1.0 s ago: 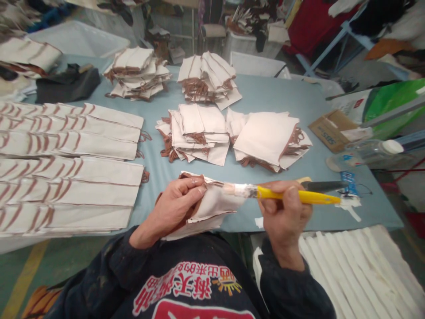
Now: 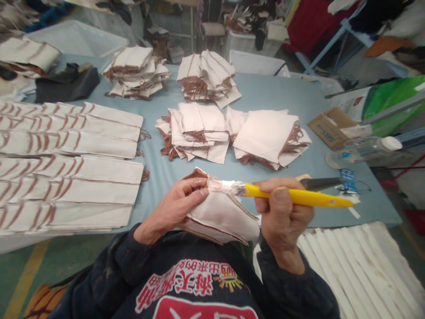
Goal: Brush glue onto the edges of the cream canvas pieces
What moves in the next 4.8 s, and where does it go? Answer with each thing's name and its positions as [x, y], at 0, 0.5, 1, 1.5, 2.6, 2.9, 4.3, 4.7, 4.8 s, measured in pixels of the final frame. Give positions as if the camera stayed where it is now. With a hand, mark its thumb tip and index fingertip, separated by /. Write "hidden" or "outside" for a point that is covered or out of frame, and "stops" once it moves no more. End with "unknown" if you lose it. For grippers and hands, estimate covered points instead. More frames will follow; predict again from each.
yellow-handled glue brush: [279, 193] [263, 184] [241, 181] [255, 175] [261, 209] [239, 216] [259, 199] [248, 216] [254, 215]
cream canvas piece with brown lining: [218, 211] [215, 209] [206, 203] [219, 199] [203, 190] [199, 188] [202, 177] [201, 181] [201, 181]
left hand: [212, 193]/[217, 193] [211, 194]/[216, 194] [214, 189]/[218, 194] [199, 200]/[203, 199] [205, 202]/[207, 208] [207, 203]/[211, 206] [194, 196]/[198, 205] [198, 197]/[202, 204] [197, 198]/[202, 206]
right hand: [272, 184]/[255, 189] [263, 182]/[249, 186] [236, 180]/[230, 177] [251, 170]/[246, 171] [244, 198]/[236, 200] [227, 205]/[221, 205] [262, 197]/[248, 201] [238, 210]/[228, 214] [242, 212]/[231, 215]

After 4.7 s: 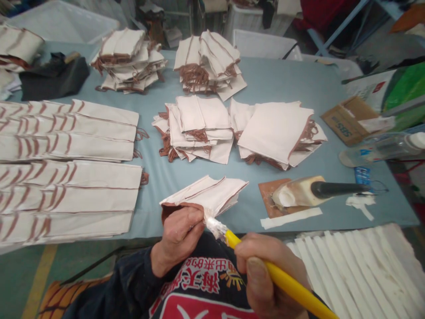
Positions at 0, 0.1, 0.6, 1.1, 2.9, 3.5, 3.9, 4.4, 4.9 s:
yellow-handled glue brush: [266, 264] [274, 264] [286, 254] [265, 255] [307, 262] [302, 255] [259, 221] [240, 219] [282, 224]
cream canvas piece with brown lining: [203, 197] [204, 198] [202, 198] [202, 199] [207, 253] [209, 255] [213, 253] [209, 260] [220, 256]
left hand: [200, 217]/[206, 226] [199, 219]/[205, 229] [198, 221]/[204, 231] [200, 222]/[206, 231] [208, 237]/[214, 231] [203, 231]/[211, 225] [209, 234]/[215, 222] [212, 258]/[222, 235] [184, 253]/[196, 237]
right hand: [252, 255]/[239, 256] [258, 258]/[243, 257] [264, 246]/[247, 244] [250, 243]/[237, 243] [287, 249]/[262, 238] [260, 236]/[249, 230] [250, 215]/[242, 203] [233, 218]/[224, 210] [273, 218]/[256, 210]

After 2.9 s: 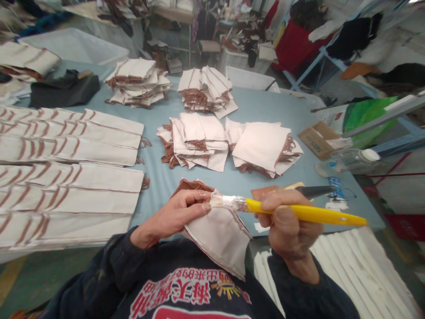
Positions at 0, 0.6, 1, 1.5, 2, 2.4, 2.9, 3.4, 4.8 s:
yellow-handled glue brush: [286, 210] [284, 211] [254, 201] [239, 206] [272, 205] [263, 201] [276, 240] [271, 247] [230, 282]
cream canvas piece with brown lining: [216, 226] [217, 230] [220, 227] [216, 236] [225, 235] [228, 236] [217, 228] [216, 219] [203, 222]
left hand: [218, 210]/[220, 212] [212, 210]/[217, 209] [218, 209]/[221, 205] [222, 224]/[227, 215] [195, 232]/[203, 223] [204, 249]/[207, 260] [207, 236]/[218, 245] [205, 231]/[214, 240] [206, 236]/[219, 243]
right hand: [273, 202]/[258, 205] [256, 203]/[248, 204] [248, 197]/[241, 189] [234, 205]/[226, 200] [264, 199]/[252, 197] [264, 198]/[252, 195] [280, 232]/[262, 237] [258, 242]/[248, 239] [227, 286]/[210, 272]

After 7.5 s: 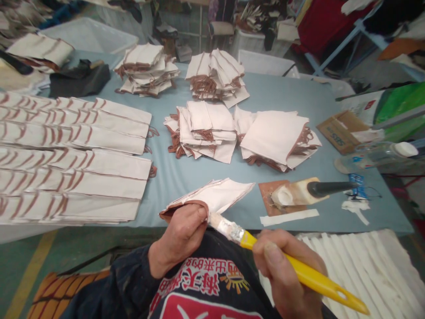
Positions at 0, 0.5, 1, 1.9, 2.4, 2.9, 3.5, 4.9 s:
yellow-handled glue brush: [282, 261] [267, 226] [283, 208] [286, 204] [294, 224] [298, 215] [279, 224] [278, 209]
cream canvas piece with brown lining: [209, 198] [216, 199] [233, 223] [234, 231] [234, 231] [235, 227] [229, 212] [229, 214]
left hand: [199, 214]/[206, 230] [211, 207]/[214, 218] [224, 221]/[227, 219] [223, 222]/[220, 223] [226, 220]/[228, 219] [223, 217]/[226, 218] [222, 206]/[222, 207] [221, 207]/[224, 211]
right hand: [259, 241]/[250, 259] [263, 212]/[253, 231] [276, 196]/[265, 207] [270, 194]/[261, 202] [259, 209]/[255, 217] [262, 205]/[258, 213] [260, 209]/[253, 215] [259, 199]/[253, 208]

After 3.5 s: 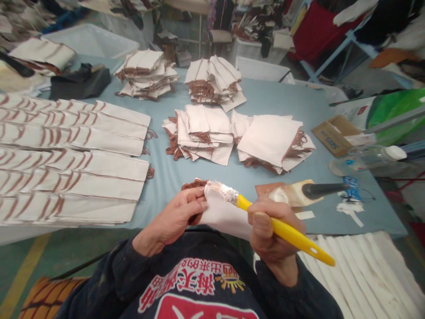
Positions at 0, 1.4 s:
yellow-handled glue brush: [269, 222] [268, 207]
right hand: [251, 207]/[245, 213] [250, 197]/[246, 207]

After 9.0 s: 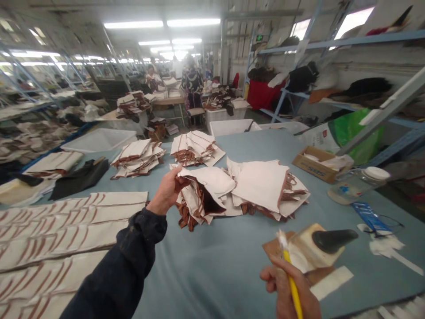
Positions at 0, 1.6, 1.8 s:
cream canvas piece with brown lining: [206, 184] [208, 298] [209, 294]
left hand: [183, 166]/[185, 173] outside outside

